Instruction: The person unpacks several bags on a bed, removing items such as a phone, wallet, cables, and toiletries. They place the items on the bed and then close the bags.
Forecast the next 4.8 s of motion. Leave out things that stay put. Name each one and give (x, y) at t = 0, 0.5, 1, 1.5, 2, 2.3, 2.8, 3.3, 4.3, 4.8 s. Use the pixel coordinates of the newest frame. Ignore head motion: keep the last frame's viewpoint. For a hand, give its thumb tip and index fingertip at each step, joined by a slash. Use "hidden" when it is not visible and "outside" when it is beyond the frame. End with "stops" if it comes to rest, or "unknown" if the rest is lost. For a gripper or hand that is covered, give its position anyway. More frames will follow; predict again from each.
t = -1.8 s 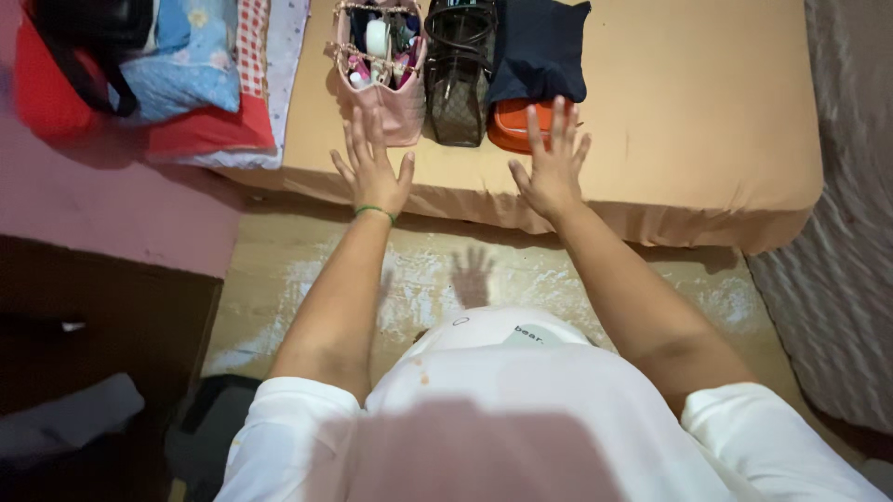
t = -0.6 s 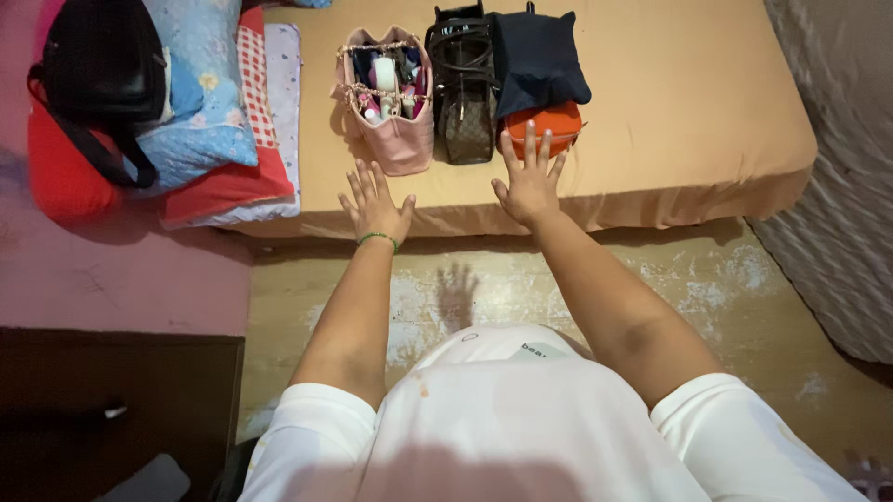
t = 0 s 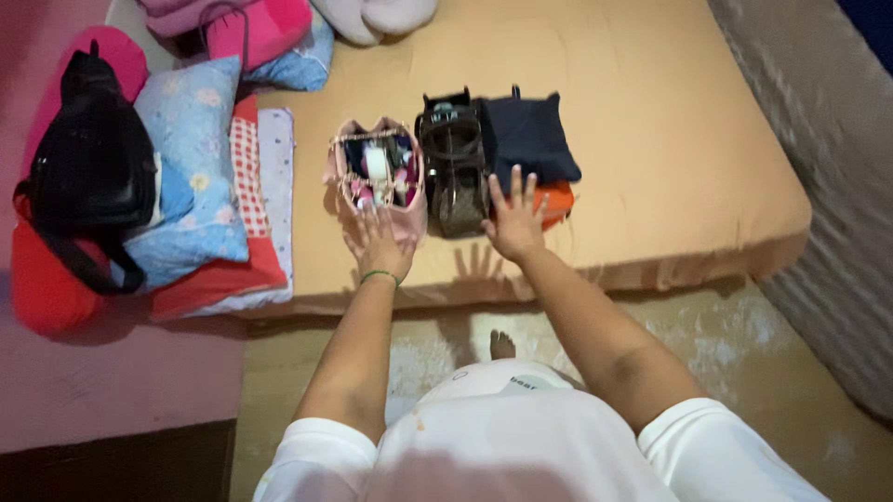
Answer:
navy zip pouch: (527, 138) (527, 138) (527, 138) (527, 138) (527, 138) (527, 138) (527, 138) (527, 138) (507, 158) (500, 151)
left hand: (415, 237)/(376, 201) (439, 201)/(406, 165) (426, 186)/(401, 151) (416, 192)/(392, 165) (400, 203)/(379, 167) (386, 216)/(368, 177) (379, 205)/(366, 166) (385, 200)/(373, 168) (489, 164)/(492, 158) (481, 158)/(485, 153)
right hand: (483, 223)/(494, 174) (494, 178)/(498, 129) (486, 170)/(489, 125) (476, 190)/(473, 159) (459, 197)/(460, 152) (445, 203)/(447, 159) (430, 201)/(435, 155) (429, 196)/(426, 155) (546, 164)/(547, 169) (538, 146)/(540, 149)

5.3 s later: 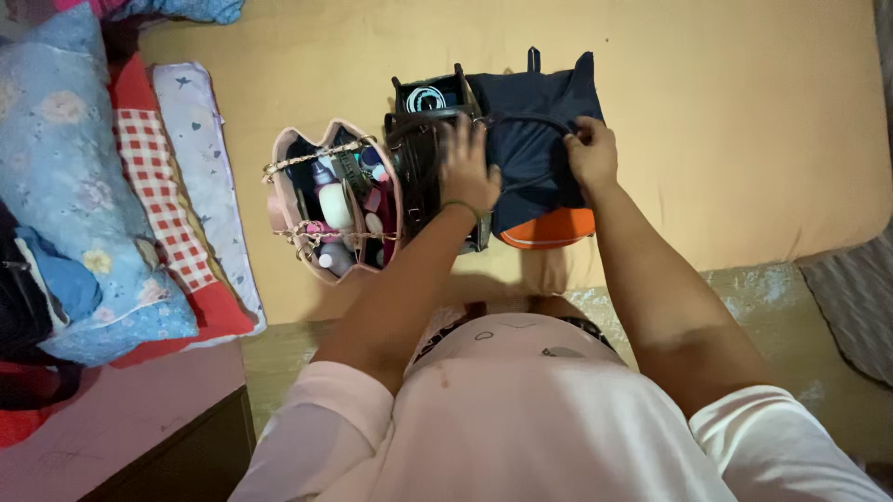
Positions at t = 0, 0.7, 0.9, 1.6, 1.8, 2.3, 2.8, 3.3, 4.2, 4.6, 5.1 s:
navy zip pouch: (536, 146) (534, 139) (540, 143) (552, 144) (561, 145) (559, 141) (532, 71) (537, 99) (562, 135) (551, 142) (546, 121)
pink rounded case: hidden hidden hidden hidden hidden hidden hidden (628, 73) (635, 85) (615, 102) (600, 48)
left hand: (491, 168)/(476, 123) (583, 135)/(575, 129) (556, 101)/(552, 84) (556, 66)/(544, 55) (578, 71)/(569, 58) (591, 65)/(581, 54) (592, 56)/(581, 44) (562, 136)/(537, 136) (578, 79)/(574, 76) (569, 90)/(560, 88) (551, 56)/(552, 52)
right hand: (568, 133)/(574, 123) (589, 129)/(591, 125) (596, 116)/(590, 106) (617, 118)/(600, 99) (596, 53)/(586, 70) (599, 37)/(601, 47) (627, 9)/(634, 12) (649, 33)/(646, 34) (643, 87)/(628, 66) (622, 102)/(596, 84) (604, 84)/(599, 11)

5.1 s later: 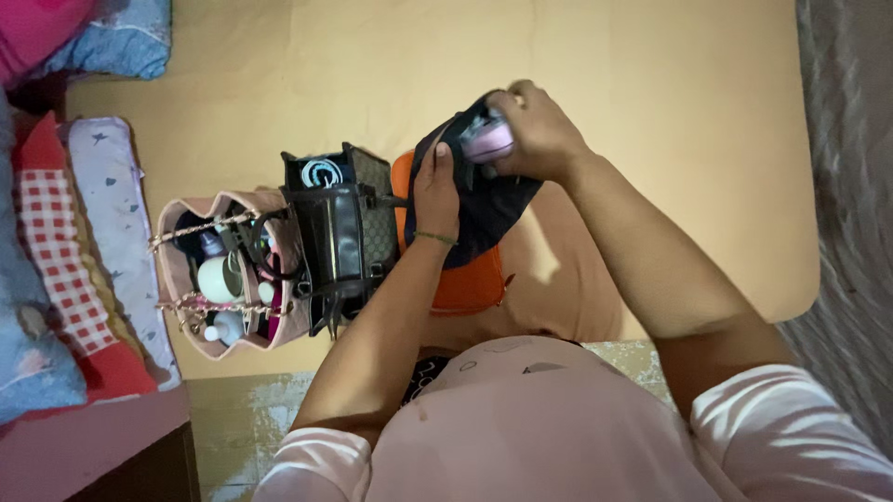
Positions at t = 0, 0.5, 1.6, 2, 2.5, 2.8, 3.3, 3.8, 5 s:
navy zip pouch: (477, 181) (499, 186) (572, 239) (568, 249) (571, 244) (559, 242) (548, 251) (577, 232) (588, 291)
pink rounded case: (488, 141) (616, 141) (628, 167) stops
grey notebook: hidden hidden hidden (563, 248) (557, 231) (552, 219) (551, 214) (585, 212) (635, 298)
left hand: (444, 145)/(453, 134) (503, 141)/(502, 142) (577, 207)/(576, 191) (544, 249)/(575, 224) (561, 232)/(581, 217) (543, 220)/(551, 205) (524, 197)/(532, 182) (581, 206)/(568, 189) (544, 226)/(546, 222)
right hand: (503, 170)/(493, 100) (648, 137)/(619, 138) (589, 224)/(594, 208) (581, 241)/(597, 223) (554, 237)/(565, 228) (539, 242)/(554, 227) (546, 246)/(558, 212) (566, 233)/(583, 204) (647, 307)/(657, 279)

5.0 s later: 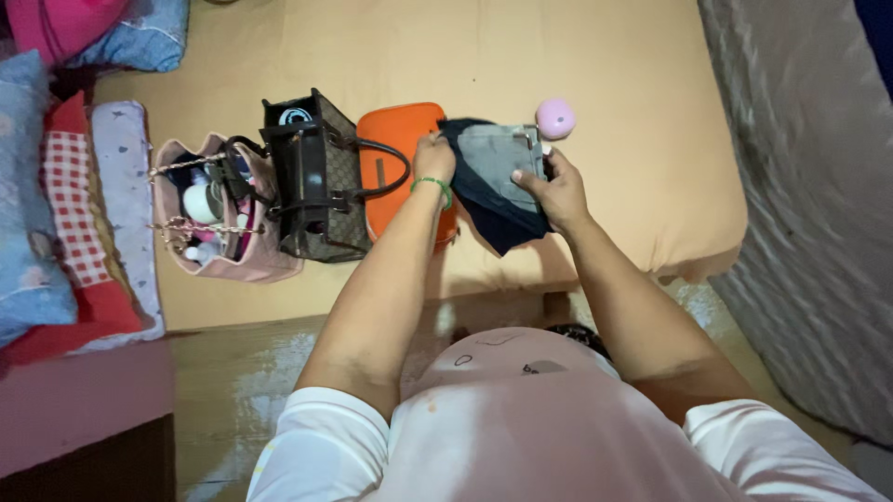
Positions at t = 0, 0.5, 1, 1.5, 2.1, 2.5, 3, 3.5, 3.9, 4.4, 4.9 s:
navy zip pouch: (488, 195) (537, 190) (533, 181) (534, 171) (522, 190) (513, 198) (514, 198) (521, 193) (520, 195) (534, 197) (534, 197)
grey notebook: (501, 165) (555, 156) (600, 98) (615, 110) (604, 111) stops
patterned wallet with red-green stripe: hidden hidden hidden hidden hidden (500, 201) (508, 199) (516, 197) (535, 185) (562, 147) (533, 126)
left hand: (442, 135)/(447, 136) (494, 153)/(488, 158) (492, 160)/(484, 153) (496, 153)/(489, 145) (495, 170)/(494, 163) (486, 190)/(478, 171) (505, 173)/(508, 158) (505, 166)/(510, 151) (497, 164)/(501, 155) (559, 156)/(529, 135) (514, 107)/(515, 120)
right hand: (515, 176)/(522, 154) (563, 177)/(569, 147) (620, 120)/(627, 108) (628, 97)/(639, 82) (519, 184)/(521, 169) (514, 210)/(510, 194) (510, 206)/(508, 203) (519, 206)/(519, 195) (543, 190)/(539, 177) (587, 140)/(580, 137) (557, 158)/(580, 109)

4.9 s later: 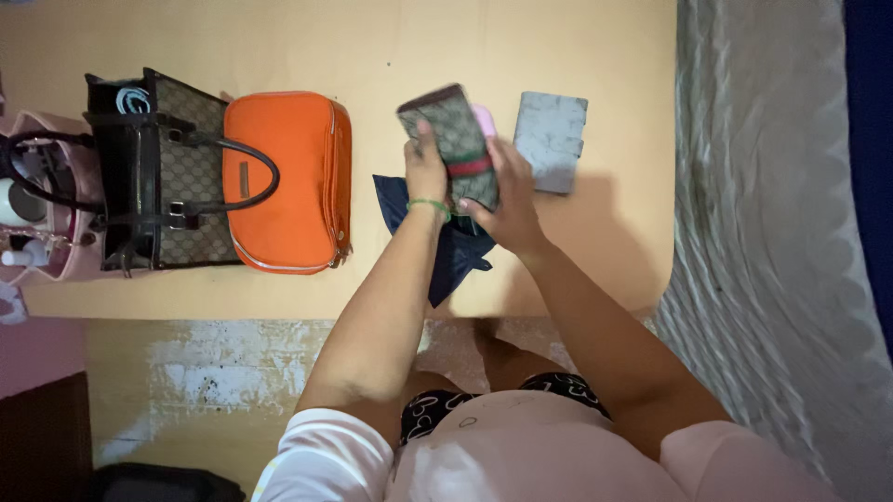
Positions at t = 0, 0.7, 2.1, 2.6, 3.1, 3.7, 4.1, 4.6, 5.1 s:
navy zip pouch: (444, 240) (450, 228) (394, 234) (399, 217) (340, 166) (398, 155) (412, 163) (410, 162) (398, 183)
patterned wallet with red-green stripe: (451, 148) (562, 126) (541, 133) stops
maroon wallet: hidden hidden hidden hidden (388, 171) (461, 139) (540, 119) (556, 115) (556, 115)
bundle of black and white charger cables: (412, 178) (412, 178) (412, 178) (412, 178) (412, 178) (412, 178) (412, 178) (412, 178) (399, 196)
left hand: (421, 128)/(433, 134) (430, 228)/(421, 205) (383, 237)/(375, 214) (379, 224)/(383, 194) (370, 171)/(364, 142) (384, 155)/(378, 132) (403, 167)/(397, 146) (404, 174)/(402, 151) (377, 198)/(383, 173)
right hand: (468, 202)/(496, 147) (571, 158)/(577, 152) (408, 240)/(407, 225) (403, 231)/(409, 210) (399, 175)/(409, 171) (495, 159)/(499, 156) (545, 158)/(558, 147) (515, 167)/(508, 174) (429, 219)/(420, 189)

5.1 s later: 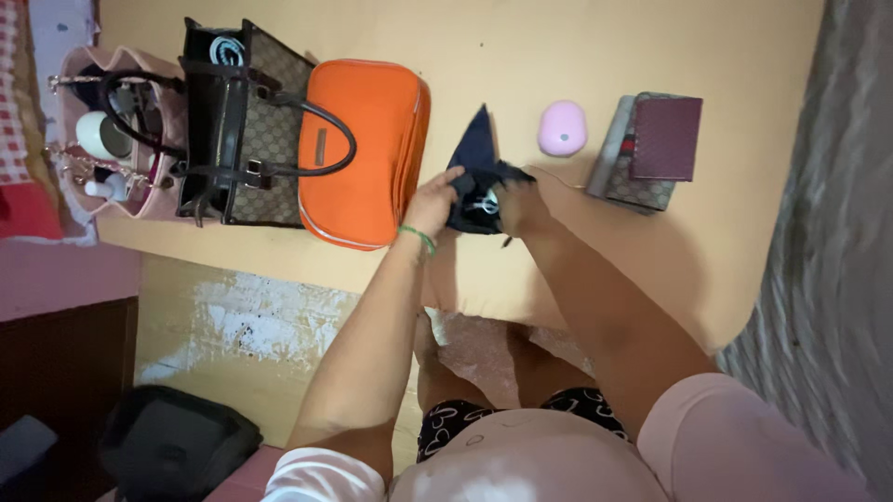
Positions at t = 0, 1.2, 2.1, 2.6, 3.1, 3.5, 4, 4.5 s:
navy zip pouch: (481, 181) (478, 188) (464, 187) (464, 187) (464, 187) (470, 194) (467, 209) (470, 203)
bundle of black and white charger cables: (488, 201) (547, 212) (532, 150) (558, 94) (568, 48) (552, 68) stops
short thin white cable: (558, 177) (558, 177) hidden hidden hidden (529, 166) (523, 173) (529, 137)
left hand: (455, 193)/(466, 166) (471, 191)/(461, 164) (517, 134)/(511, 119) (544, 107)/(529, 85) (524, 127)/(525, 104) (487, 181)/(495, 149) (473, 188)/(462, 171) (473, 202)/(457, 188)
right hand: (497, 220)/(495, 186) (570, 218)/(571, 201) (557, 152)/(553, 126) (561, 98)/(558, 83) (570, 72)/(575, 9) (545, 203)/(544, 201) (547, 175)/(543, 172) (531, 145)/(525, 140)

